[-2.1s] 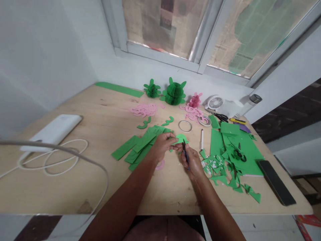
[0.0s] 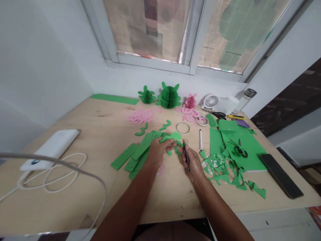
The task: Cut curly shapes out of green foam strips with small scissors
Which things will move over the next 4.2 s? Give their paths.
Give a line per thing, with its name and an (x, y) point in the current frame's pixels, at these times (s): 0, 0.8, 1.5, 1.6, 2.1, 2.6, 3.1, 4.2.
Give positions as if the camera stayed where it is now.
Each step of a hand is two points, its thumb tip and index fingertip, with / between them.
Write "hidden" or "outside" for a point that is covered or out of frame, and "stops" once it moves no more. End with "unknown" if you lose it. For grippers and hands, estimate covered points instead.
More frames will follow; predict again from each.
left hand: (175, 140)/(172, 140) (180, 143)/(177, 142) stops

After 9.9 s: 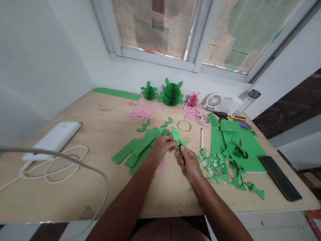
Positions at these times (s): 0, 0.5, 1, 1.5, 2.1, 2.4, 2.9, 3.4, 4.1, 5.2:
curly green foam piece: (177, 137) (179, 137) (179, 136) (181, 136) (182, 136) (182, 137) (183, 138) (184, 140) (184, 140) (183, 143)

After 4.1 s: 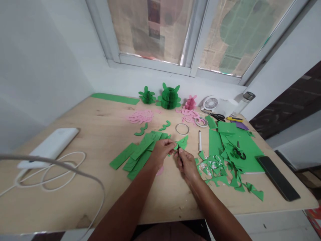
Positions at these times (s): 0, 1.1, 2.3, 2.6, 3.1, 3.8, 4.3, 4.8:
small dark scissors: (180, 157) (179, 157) (207, 151) (207, 149) (203, 146) (199, 146) (204, 146) (201, 148)
curly green foam piece: (182, 143) (181, 146) (188, 150) (187, 146) (185, 147) (187, 145) (185, 145) (184, 145)
left hand: (177, 145)/(176, 147) (177, 146)/(176, 148) (181, 151)/(183, 150) (181, 151)/(182, 149) (183, 150)/(184, 145) (182, 147)/(185, 148) (180, 147)/(183, 138) (180, 146)/(179, 145)
right hand: (179, 148)/(176, 157) (179, 148)/(176, 159) (214, 144)/(204, 146) (210, 143)/(203, 145) (196, 144)/(198, 151) (196, 143)/(192, 149) (197, 144)/(196, 149) (194, 145)/(193, 148)

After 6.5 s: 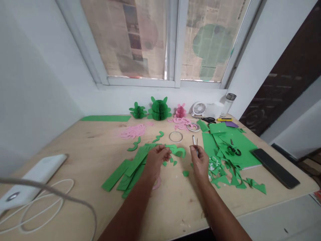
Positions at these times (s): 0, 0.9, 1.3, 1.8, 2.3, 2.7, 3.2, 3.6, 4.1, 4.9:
small dark scissors: (197, 149) (189, 152) (190, 152) (177, 158) stops
curly green foam piece: (176, 150) (180, 146) (181, 148) (174, 142) (175, 144) stops
left hand: (171, 150)/(167, 152) (175, 153)/(170, 152) (180, 153)/(175, 154) (173, 148)/(169, 150) (175, 149)/(172, 152) stops
right hand: (191, 148)/(189, 150) (180, 152)/(181, 153) (182, 151)/(182, 154) (176, 152)/(176, 164) (177, 152)/(178, 165) (177, 152)/(177, 164) stops

